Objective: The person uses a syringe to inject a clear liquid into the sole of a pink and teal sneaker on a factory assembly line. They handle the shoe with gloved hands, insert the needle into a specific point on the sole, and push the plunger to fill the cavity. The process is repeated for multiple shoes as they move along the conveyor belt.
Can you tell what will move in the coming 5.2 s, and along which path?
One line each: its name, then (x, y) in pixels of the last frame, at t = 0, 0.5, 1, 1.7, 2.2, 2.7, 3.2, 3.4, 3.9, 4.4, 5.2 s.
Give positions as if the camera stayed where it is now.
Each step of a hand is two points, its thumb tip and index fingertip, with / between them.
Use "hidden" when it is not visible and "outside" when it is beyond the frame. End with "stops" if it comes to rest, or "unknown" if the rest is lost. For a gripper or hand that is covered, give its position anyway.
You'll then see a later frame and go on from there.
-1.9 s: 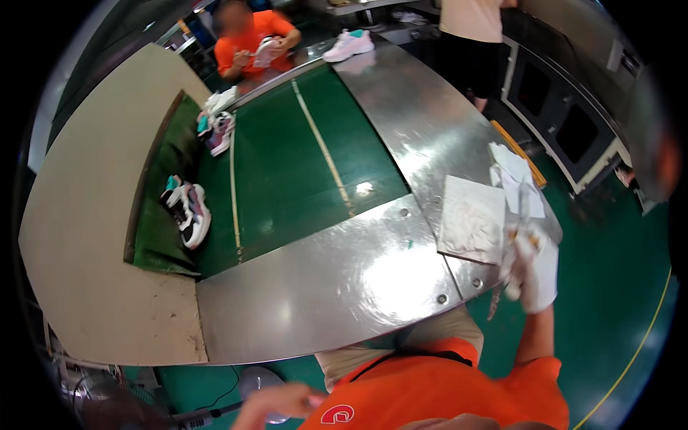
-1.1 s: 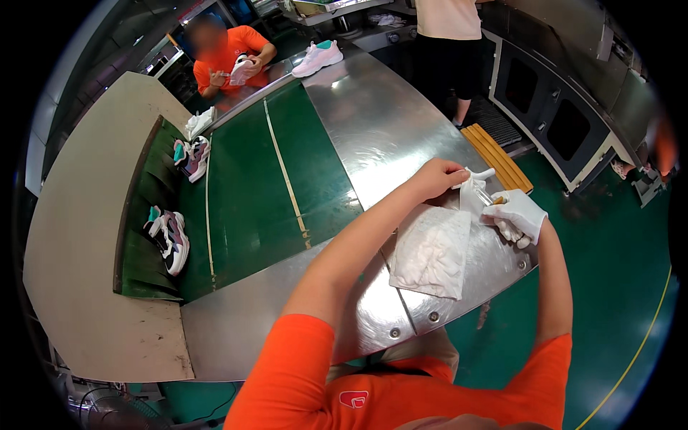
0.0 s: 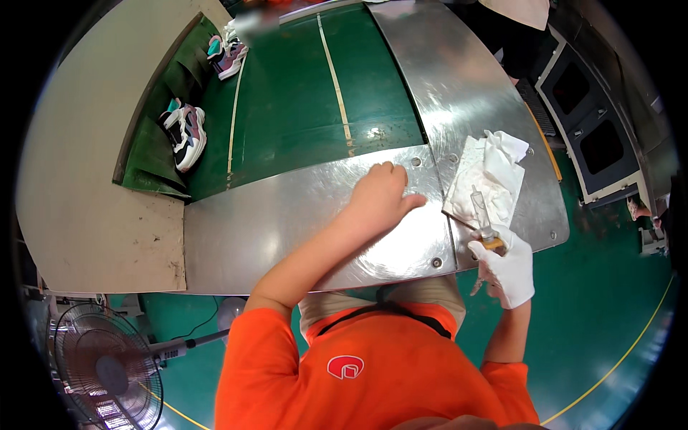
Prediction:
clear syringe with yellow grip: (485, 224) (411, 154) (353, 149) (349, 173) (360, 160) (353, 158) (350, 159) (348, 162) (351, 157) (340, 164) (334, 176)
green syringe needle tip: hidden (370, 158) (336, 164) (323, 157) (339, 136) (333, 129) (334, 130) (332, 135) (335, 131) (326, 139) hidden
left hand: (413, 190)/(400, 186) (358, 158)/(369, 159) (319, 159)/(330, 156) (304, 161)/(312, 157) (260, 158)/(256, 142) (266, 189)/(270, 179) (267, 187)/(272, 177) (254, 171)/(261, 159) (318, 118)/(338, 120) (306, 129)/(325, 129) (297, 140)/(327, 141)
right hand: (472, 245)/(476, 236) (386, 183)/(395, 163) (339, 181)/(342, 163) (347, 191)/(348, 165) (351, 177)/(353, 165) (346, 175)/(346, 160) (343, 177)/(343, 160) (340, 178)/(340, 165) (342, 175)/(349, 168) (363, 184)/(349, 153) (350, 207)/(337, 185)

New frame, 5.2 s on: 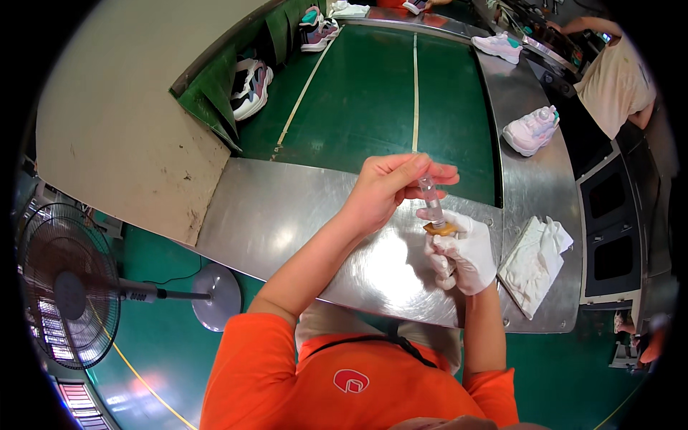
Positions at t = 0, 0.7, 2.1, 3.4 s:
clear syringe with yellow grip: (433, 206) (435, 199) (488, 222) (618, 213)
green syringe needle tip: hidden hidden (500, 152) (649, 173)
left hand: (422, 156)/(442, 170) (420, 150)/(439, 162) (491, 175)/(505, 189) (398, 191)/(406, 189)
right hand: (434, 242)/(423, 213) (431, 220)/(435, 204) (442, 360)/(494, 210) (571, 259)/(607, 222)

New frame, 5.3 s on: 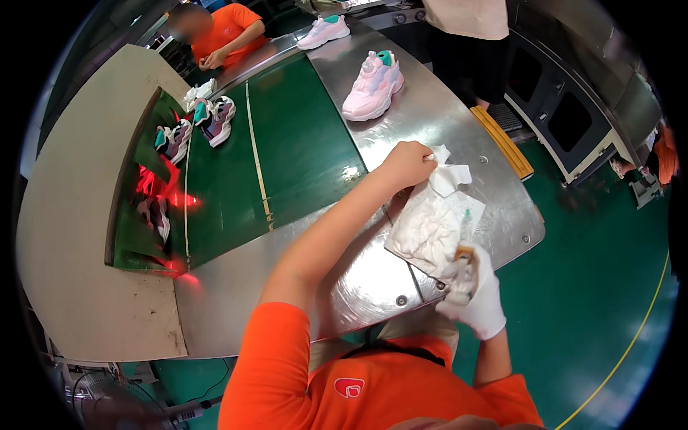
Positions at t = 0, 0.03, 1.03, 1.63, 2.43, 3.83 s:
clear syringe with yellow grip: (464, 249) (469, 246) (454, 249) (457, 244) (428, 270) (334, 257)
white wiping rag: (451, 183) (451, 183) (435, 175) stops
green syringe needle tip: (468, 214) (469, 212) (464, 208) (457, 212) (371, 239) (288, 236)
pink and teal sneaker: (373, 87) (373, 87) (373, 87) (357, 94) (297, 302) (269, 282)
left hand: (433, 164)/(426, 161) (431, 166)/(424, 162) (344, 99)/(358, 117) (356, 67)/(337, 51) (281, 265)/(292, 227) (253, 252)/(264, 216)
right hand: (441, 311)/(463, 247) (445, 306)/(467, 244) (417, 309)/(448, 251) (430, 298)/(452, 240) (504, 372)/(438, 257) (420, 333)/(347, 275)

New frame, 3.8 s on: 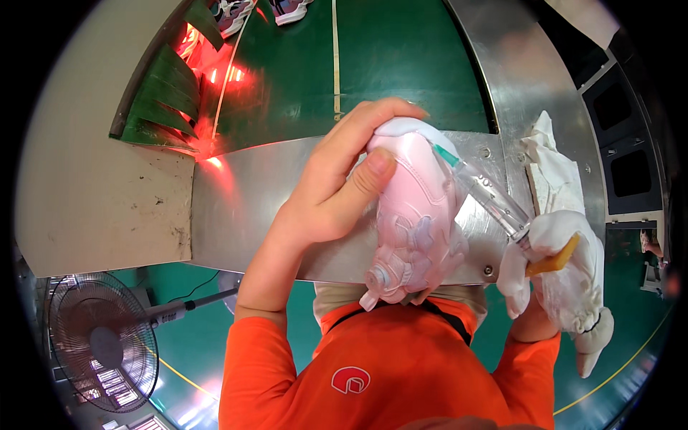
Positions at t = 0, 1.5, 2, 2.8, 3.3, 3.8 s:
clear syringe with yellow grip: (507, 213) (470, 222) (475, 244) (481, 247) stops
green syringe needle tip: (445, 155) (426, 188) (437, 212) (445, 219) (452, 220) (459, 215)
pink and teal sneaker: (414, 215) (386, 195) (388, 198) (384, 200) (380, 199) (378, 193)
left hand: (399, 158)/(410, 112) (335, 119)/(354, 99) (333, 117)/(353, 100) (326, 115)/(343, 102) (323, 122)/(335, 118) (322, 118)/(339, 130)
right hand: (569, 338)/(529, 247) (537, 312)/(496, 225) (538, 336)/(504, 241) (538, 334)/(511, 239) (529, 342)/(508, 252) (523, 344)/(506, 253)

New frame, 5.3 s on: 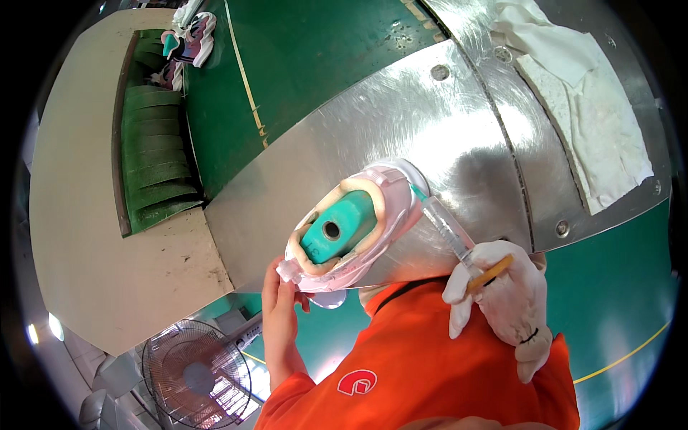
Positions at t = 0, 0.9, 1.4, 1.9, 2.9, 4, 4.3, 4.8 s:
clear syringe with yellow grip: (455, 236) (455, 244) (292, 137) (210, 204) (248, 195) (238, 207) (241, 209) (269, 208)
green syringe needle tip: (418, 193) (422, 200) (253, 150) (204, 219) (257, 204) (255, 207) (257, 206) (281, 201)
pink and teal sneaker: (353, 226) (361, 220) (302, 206) (320, 228) (328, 215) (323, 209) (319, 210) (325, 205)
left hand: (286, 273)/(291, 255) (290, 255)/(337, 256) (270, 226)/(291, 205) (306, 255)/(296, 241) (323, 258)/(316, 256) (316, 258)/(310, 250) (315, 260)/(299, 244) (325, 246)/(308, 243)
right hand: (512, 382)/(476, 246) (498, 389)/(476, 279) (431, 103)/(332, 111) (181, 159)/(220, 178) (148, 184)/(237, 167) (141, 208)/(243, 183) (121, 223)/(242, 185) (191, 219)/(265, 217)

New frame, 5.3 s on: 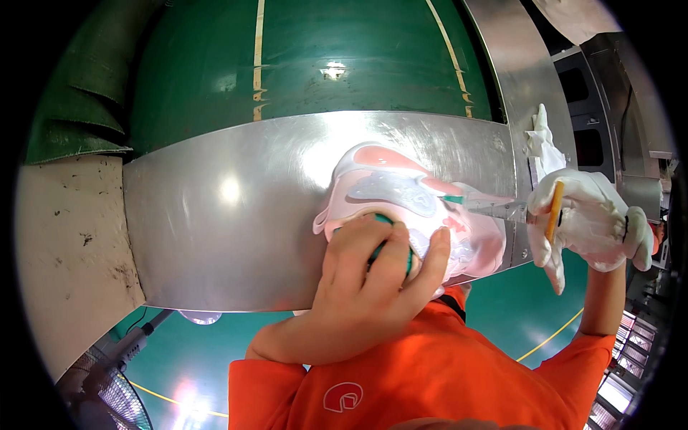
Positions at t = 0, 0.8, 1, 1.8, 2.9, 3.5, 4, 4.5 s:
clear syringe with yellow grip: (511, 210) (529, 222) (534, 230) (534, 250) (534, 277) (472, 264) (480, 272) (537, 213)
green syringe needle tip: (453, 199) (485, 206) (495, 213) (507, 233) (526, 250) (472, 222) (481, 233) (561, 176)
pink and teal sneaker: (406, 213) (419, 220) (422, 221) (424, 234) (437, 242) (451, 213) (454, 220) (433, 243)
left hand: (399, 255)/(440, 240) (387, 263)/(428, 237) (391, 267)/(428, 232) (388, 279)/(421, 240) (414, 281)/(432, 251) (423, 249)/(423, 188) (423, 256)/(430, 201) (389, 292)/(425, 258)
right hand: (614, 221)/(538, 190) (619, 276)/(551, 232) (613, 284)/(558, 238) (585, 299)/(535, 253) (557, 357)/(524, 269) (458, 345)/(465, 287) (462, 347)/(480, 293) (476, 282)/(533, 226)

